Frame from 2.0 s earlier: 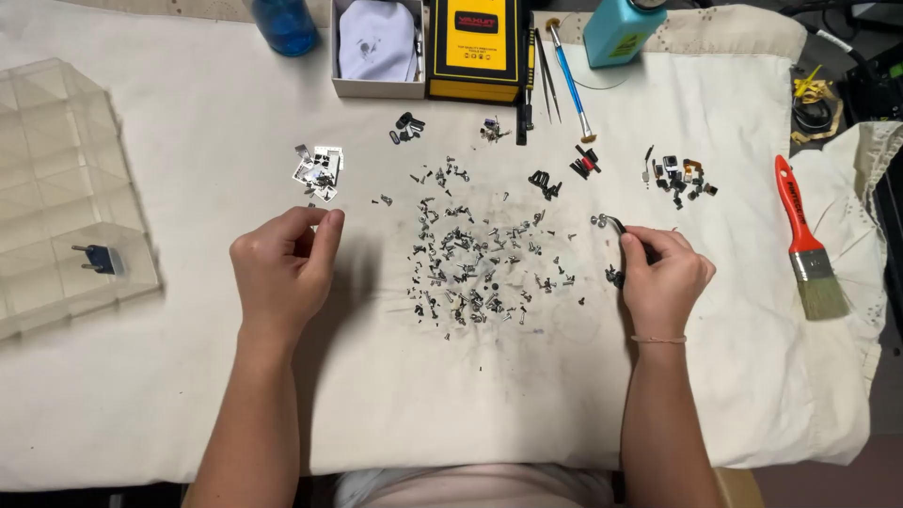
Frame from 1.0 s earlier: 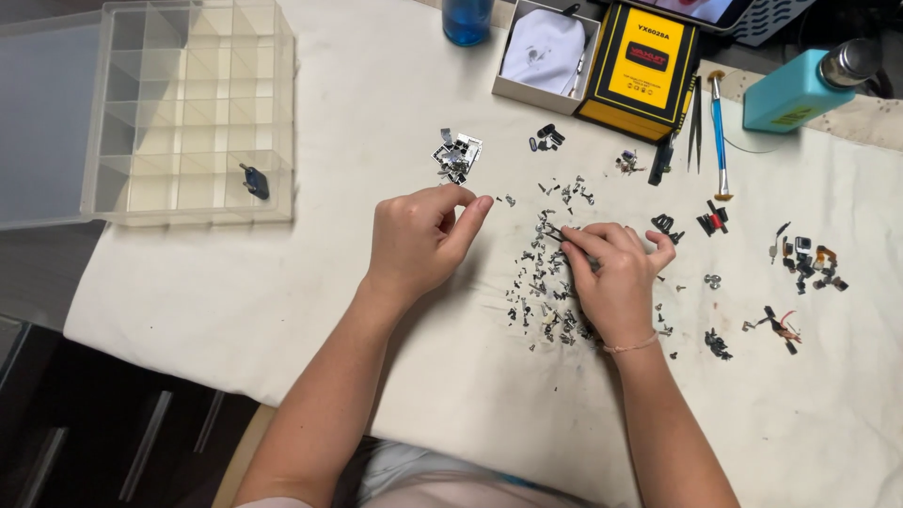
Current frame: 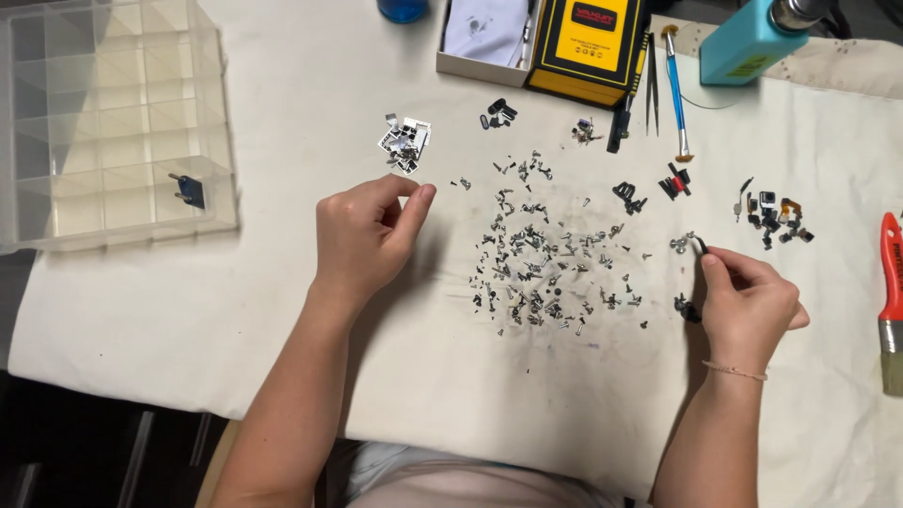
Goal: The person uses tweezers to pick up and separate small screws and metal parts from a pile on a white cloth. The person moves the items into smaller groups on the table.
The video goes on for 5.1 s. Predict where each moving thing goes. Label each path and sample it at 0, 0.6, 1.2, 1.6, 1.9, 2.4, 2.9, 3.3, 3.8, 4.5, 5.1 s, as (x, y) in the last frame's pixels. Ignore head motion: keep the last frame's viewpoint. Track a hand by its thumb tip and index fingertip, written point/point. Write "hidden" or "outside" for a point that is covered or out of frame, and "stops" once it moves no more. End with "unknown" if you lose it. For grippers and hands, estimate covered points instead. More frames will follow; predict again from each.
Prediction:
black curved tweezers: (704, 253) (713, 255) (508, 195) (499, 197) (529, 192) (600, 258) (548, 247) (613, 237) (707, 259) (570, 266) (650, 246)
right hand: (712, 258)/(704, 255) (716, 258)/(713, 255) (501, 192)/(497, 183) (497, 191)/(492, 192) (518, 187)/(515, 182) (591, 254)/(587, 242) (550, 248)/(545, 239) (614, 243)/(615, 231) (715, 268)/(713, 257) (558, 263)/(556, 249) (651, 253)/(655, 239)

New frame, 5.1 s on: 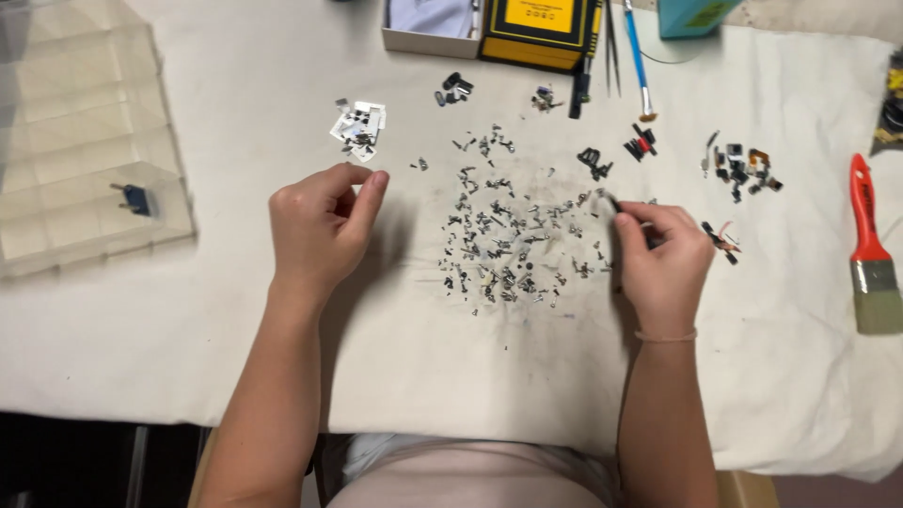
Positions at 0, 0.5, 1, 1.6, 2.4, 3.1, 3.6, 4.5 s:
black curved tweezers: (621, 212) (675, 224) (614, 238) (601, 223) (684, 224) (591, 235) (561, 240) (504, 211)
right hand: (622, 218)/(624, 205) (683, 231)/(679, 227) (605, 239)/(603, 221) (594, 221)/(595, 213) (696, 228)/(685, 230) (572, 233)/(571, 219) (548, 236)/(543, 228) (494, 207)/(489, 198)

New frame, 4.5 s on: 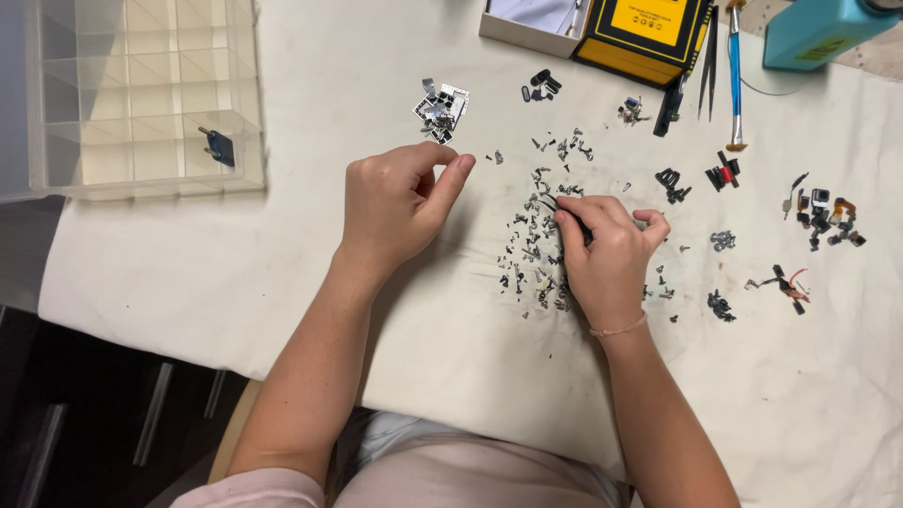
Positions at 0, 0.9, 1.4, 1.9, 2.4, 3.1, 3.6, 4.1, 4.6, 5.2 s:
black curved tweezers: (570, 216) (758, 250) (741, 254) (613, 198) (536, 174) (531, 171) (547, 177) (723, 239) (750, 258) (704, 268)
small silver metal bracket: (498, 157) (498, 157) (498, 157) (498, 157) (498, 157) (497, 155) (508, 162) (704, 219) (733, 239) hidden
right hand: (560, 210)/(557, 200) (766, 255)/(754, 252) (751, 259)/(738, 260) (598, 198)/(601, 178) (528, 174)/(526, 162) (523, 169)/(520, 164) (540, 171)/(537, 167) (729, 244)/(729, 238) (756, 265)/(749, 264) (693, 262)/(693, 256)

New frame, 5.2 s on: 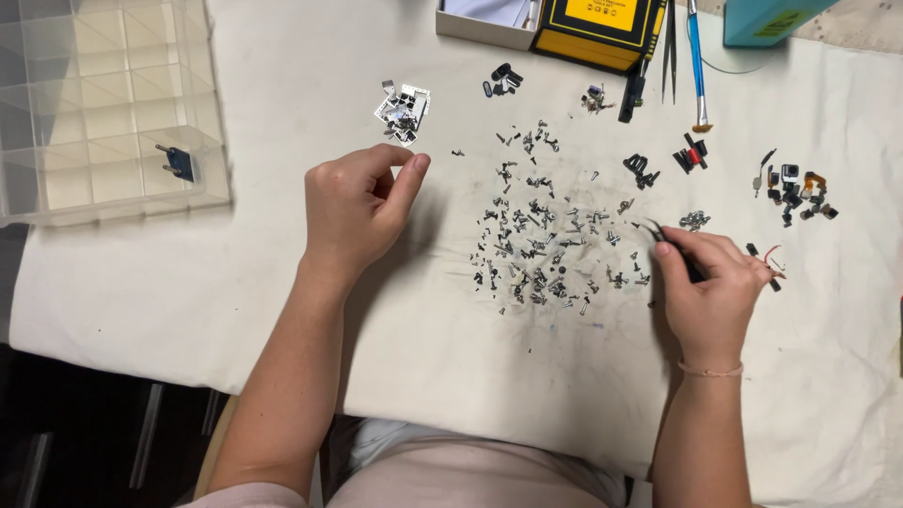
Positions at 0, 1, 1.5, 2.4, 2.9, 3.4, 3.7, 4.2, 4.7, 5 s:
black curved tweezers: (674, 250) (647, 251) (725, 239) (736, 240) (734, 229) (633, 201) (567, 155) (558, 152) (560, 149) (579, 150)
tiny silver metal part: (615, 237) (618, 238) (704, 220) hidden hidden hidden hidden hidden hidden hidden
right hand: (663, 244)/(663, 239) (651, 254)/(646, 247) (729, 245)/(724, 243) (733, 243)/(733, 232) (738, 237)/(740, 227) (624, 195)/(627, 177) (562, 153)/(561, 138) (553, 151)/(551, 140) (556, 149)/(555, 141) (577, 149)/(575, 139)

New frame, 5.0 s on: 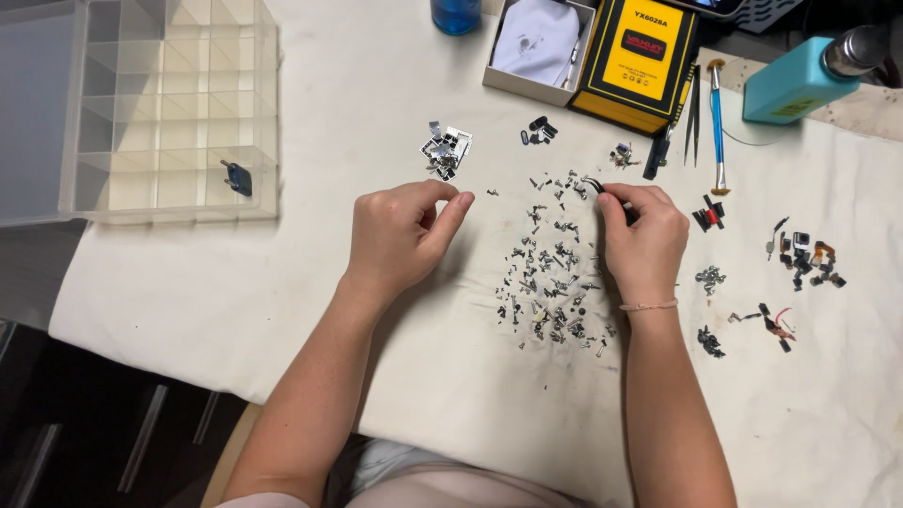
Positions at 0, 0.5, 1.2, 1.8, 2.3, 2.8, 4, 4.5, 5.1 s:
black curved tweezers: (610, 198) (741, 265) (738, 288) (637, 248) (622, 208) (604, 217) (675, 291) (668, 283) (769, 301)
small dark metal clip: hidden hidden hidden hidden hidden (648, 244) (648, 244) (652, 258) (800, 267)
tiny silver metal part: (581, 183) (725, 249) (719, 271) hidden hidden hidden hidden hidden hidden
left hand: (463, 194)/(458, 202) (468, 195)/(460, 208) (468, 194)/(461, 208) (468, 191)/(463, 197) (466, 196)/(460, 203) (465, 197)/(461, 203) (463, 197)/(455, 205) (466, 198)/(456, 207) (426, 201)/(429, 225)
right hand: (608, 196)/(607, 187) (745, 273)/(749, 265) (741, 294)/(739, 289) (633, 247)/(630, 224) (629, 218)/(631, 206) (608, 223)/(608, 211) (670, 293)/(673, 275) (668, 287)/(665, 274) (773, 299)/(772, 285)

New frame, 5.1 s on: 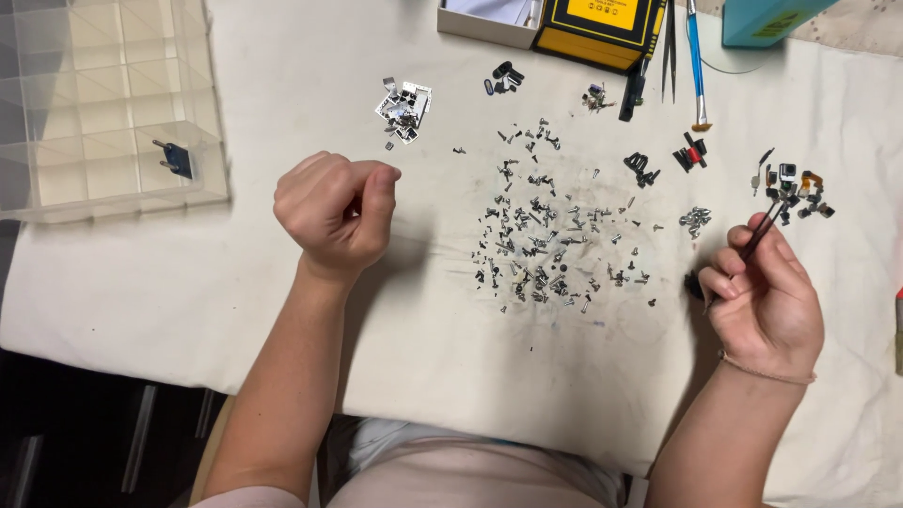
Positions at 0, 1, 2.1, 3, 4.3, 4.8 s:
black curved tweezers: (755, 240) (448, 290) (545, 226) (461, 293) (686, 229) (668, 249)
small dark metal clip: (785, 199) (405, 290) (417, 289) stops
small dark metal clip: hidden hidden (514, 208) (431, 293) (423, 288) (423, 288)
left hand: (377, 165)/(385, 192) (264, 97)/(293, 108) (258, 78)/(292, 113) (266, 81)/(297, 116) stops
right hand: (759, 238)/(757, 224) (456, 290)/(447, 282) (540, 221)/(532, 210) (464, 293)/(453, 290) (683, 238)/(685, 224) (654, 245)/(652, 220)

